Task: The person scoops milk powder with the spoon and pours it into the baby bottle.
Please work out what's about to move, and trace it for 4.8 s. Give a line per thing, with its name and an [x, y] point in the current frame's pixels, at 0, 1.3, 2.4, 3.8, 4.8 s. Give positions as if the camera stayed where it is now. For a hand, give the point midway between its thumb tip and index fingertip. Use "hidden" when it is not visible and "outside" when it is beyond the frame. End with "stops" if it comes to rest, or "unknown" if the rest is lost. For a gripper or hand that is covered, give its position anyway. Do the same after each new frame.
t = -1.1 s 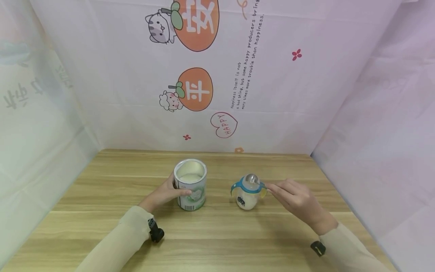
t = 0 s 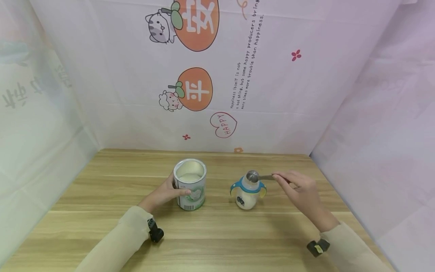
metal measuring spoon: [262, 178] [262, 171] [221, 165] [199, 167] [192, 175]
right hand: [278, 177] [279, 169] [237, 160] [209, 159] [196, 171]

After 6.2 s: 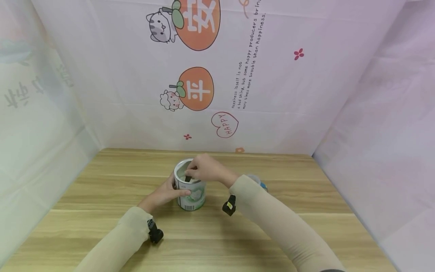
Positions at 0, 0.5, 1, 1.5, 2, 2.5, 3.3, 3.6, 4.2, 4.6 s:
metal measuring spoon: [188, 178] [192, 174] [196, 171] [200, 167] [204, 163] [215, 160] [244, 162] [253, 164] [262, 169] [263, 173]
right hand: [191, 176] [198, 169] [206, 162] [212, 159] [218, 156] [230, 154] [259, 158] [267, 161] [277, 166] [279, 168]

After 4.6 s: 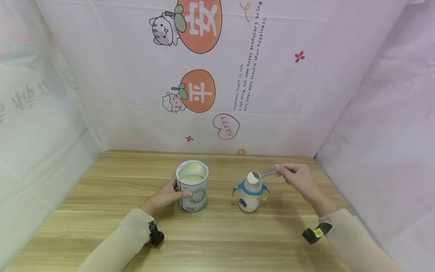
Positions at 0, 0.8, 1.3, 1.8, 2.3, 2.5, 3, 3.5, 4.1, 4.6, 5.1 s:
metal measuring spoon: [264, 174] [264, 180] [263, 183] [261, 184] [261, 184] [262, 183] [264, 179] [264, 174] [264, 174] [252, 169] [238, 164]
right hand: [280, 170] [279, 174] [275, 181] [274, 188] [274, 190] [275, 187] [279, 177] [281, 171] [279, 171] [267, 164] [253, 158]

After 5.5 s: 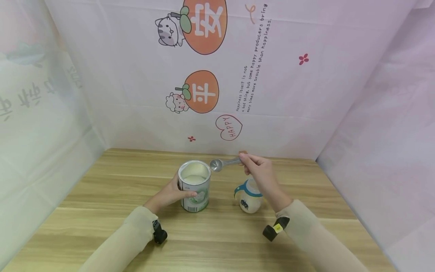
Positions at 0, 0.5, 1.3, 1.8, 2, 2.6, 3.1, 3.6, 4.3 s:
metal measuring spoon: [228, 162] [213, 161] [203, 170] [200, 174] [197, 178] [196, 180] [194, 182] [193, 180] [194, 174]
right hand: [243, 158] [228, 155] [212, 163] [204, 169] [201, 171] [198, 177] [194, 181] [198, 179] [197, 167]

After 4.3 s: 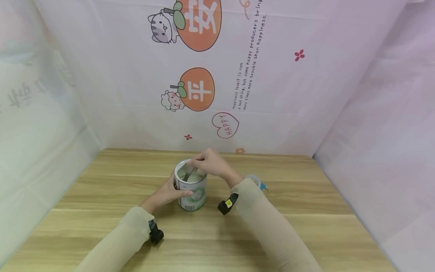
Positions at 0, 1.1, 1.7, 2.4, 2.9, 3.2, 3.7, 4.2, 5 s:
metal measuring spoon: [190, 173] [201, 166] [208, 160] [224, 157] [242, 160] [251, 164] [261, 166] [263, 171] [261, 176]
right hand: [193, 166] [212, 157] [220, 151] [237, 148] [253, 152] [263, 155] [272, 159] [275, 163] [272, 168]

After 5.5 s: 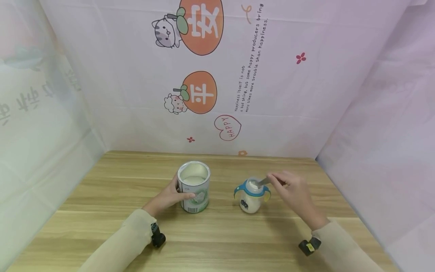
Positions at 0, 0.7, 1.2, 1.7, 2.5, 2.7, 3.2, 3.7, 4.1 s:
metal measuring spoon: [263, 182] [262, 186] [263, 188] [263, 188] [266, 180] [266, 178] [265, 171] [253, 164] [240, 161]
right hand: [273, 178] [272, 188] [272, 193] [273, 195] [279, 179] [280, 174] [280, 166] [269, 157] [255, 154]

